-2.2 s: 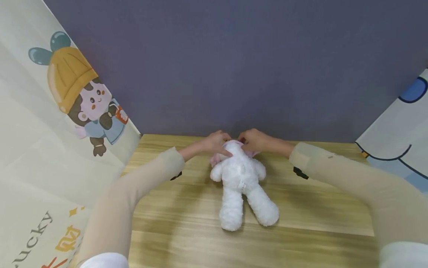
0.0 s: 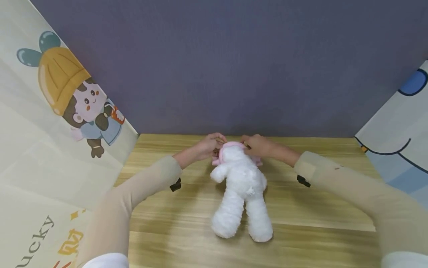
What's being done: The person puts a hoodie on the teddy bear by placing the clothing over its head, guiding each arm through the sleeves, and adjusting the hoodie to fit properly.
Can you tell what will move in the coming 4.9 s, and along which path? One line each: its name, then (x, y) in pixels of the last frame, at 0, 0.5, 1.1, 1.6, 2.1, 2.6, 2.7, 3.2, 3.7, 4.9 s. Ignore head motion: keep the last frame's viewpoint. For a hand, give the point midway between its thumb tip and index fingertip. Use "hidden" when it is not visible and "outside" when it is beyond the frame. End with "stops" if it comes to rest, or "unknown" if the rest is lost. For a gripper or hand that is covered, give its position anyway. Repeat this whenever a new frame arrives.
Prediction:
white teddy bear: (243, 177) (241, 181) (243, 179) (244, 177) (242, 184) (242, 186) (241, 186) (240, 183) (240, 190) (244, 185)
small pink hoodie: (233, 144) (243, 152) (236, 146) (239, 144) (238, 152) (238, 160) (237, 158) (233, 152) (233, 161) (237, 158)
left hand: (227, 144) (232, 149) (232, 149) (239, 149) (236, 160) (236, 162) (236, 159) (230, 158) (229, 172) (234, 164)
right hand: (244, 148) (240, 147) (238, 151) (245, 146) (243, 153) (245, 161) (244, 159) (243, 156) (241, 170) (246, 161)

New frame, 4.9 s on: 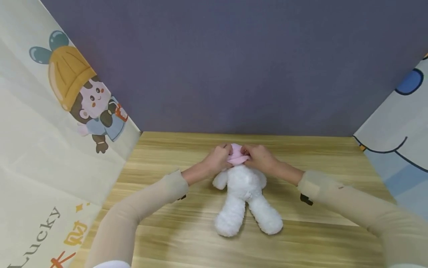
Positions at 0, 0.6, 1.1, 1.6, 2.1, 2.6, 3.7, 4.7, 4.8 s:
white teddy bear: (243, 182) (241, 182) (240, 179) (240, 179) (239, 182) (238, 185) (234, 177) stops
left hand: (233, 161) (231, 158) (229, 157) (234, 157) (230, 162) (230, 171) (221, 168) (228, 174) (227, 175)
right hand: (245, 158) (245, 156) (245, 153) (247, 154) (245, 158) (247, 174) (249, 175) (247, 182) (247, 183)

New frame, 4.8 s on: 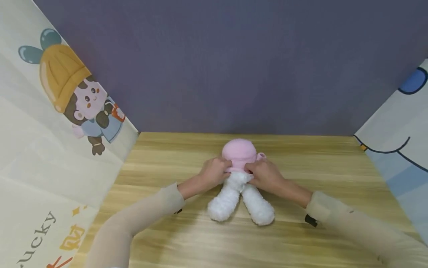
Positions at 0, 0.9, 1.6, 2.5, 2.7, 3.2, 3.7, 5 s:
small pink hoodie: (239, 154) (240, 157) (239, 162) (239, 159) (241, 159) (238, 160) (241, 165) (241, 158)
left hand: (229, 173) (238, 149) (240, 153) (235, 152) (235, 153) (233, 153) (236, 162) (239, 170)
right hand: (250, 180) (241, 144) (246, 154) (249, 150) (250, 150) (247, 151) (249, 162) (250, 170)

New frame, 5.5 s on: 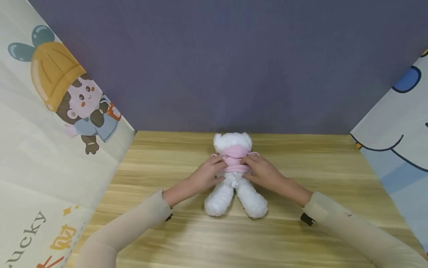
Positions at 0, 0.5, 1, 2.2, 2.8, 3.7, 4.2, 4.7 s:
white teddy bear: (235, 169) (233, 171) (234, 166) (232, 170) (233, 165) (230, 163) (230, 159) (231, 159)
small pink hoodie: (234, 159) (232, 163) (232, 154) (230, 162) (232, 161) (230, 156) (230, 150) (231, 154)
left hand: (229, 174) (228, 179) (229, 169) (226, 176) (227, 177) (212, 155) (222, 164) (226, 169)
right hand: (244, 172) (244, 178) (243, 167) (241, 180) (241, 181) (257, 160) (242, 165) (242, 171)

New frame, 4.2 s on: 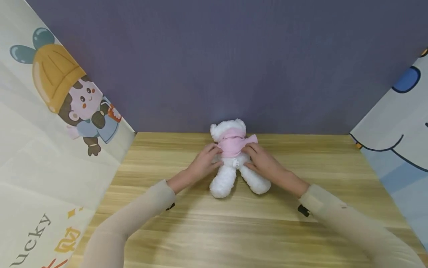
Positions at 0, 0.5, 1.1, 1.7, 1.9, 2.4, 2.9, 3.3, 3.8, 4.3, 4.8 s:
white teddy bear: (233, 153) (234, 153) (236, 154) (235, 154) (234, 155) (236, 155) (234, 160) stops
small pink hoodie: (233, 144) (234, 148) (235, 148) (235, 150) (234, 150) (235, 150) (232, 156) (234, 154) (233, 156) (234, 154) (235, 153)
left hand: (225, 158) (229, 164) (230, 162) (230, 167) (230, 169) (232, 165) (226, 139) (231, 140) (228, 137) (226, 132) (223, 159)
right hand: (245, 158) (245, 164) (248, 165) (247, 169) (247, 169) (248, 170) (245, 166) (244, 136) (239, 136) (240, 136) (249, 160)

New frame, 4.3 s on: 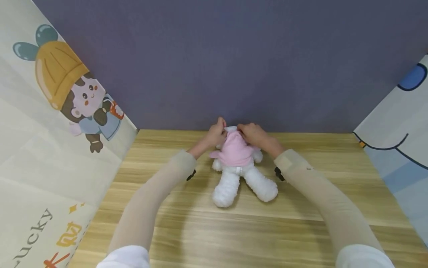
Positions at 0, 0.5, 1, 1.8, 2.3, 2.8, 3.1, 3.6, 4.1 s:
white teddy bear: (236, 159) (237, 157) (238, 153) (237, 154) (236, 153) (237, 153) (238, 153) (237, 154) (236, 150)
left hand: (227, 129) (224, 156) (231, 156) (225, 162) (230, 161) (229, 166) (232, 164) (232, 169) (217, 161)
right hand: (242, 133) (249, 157) (247, 158) (247, 160) (249, 161) (248, 168) (248, 167) (247, 172) (253, 158)

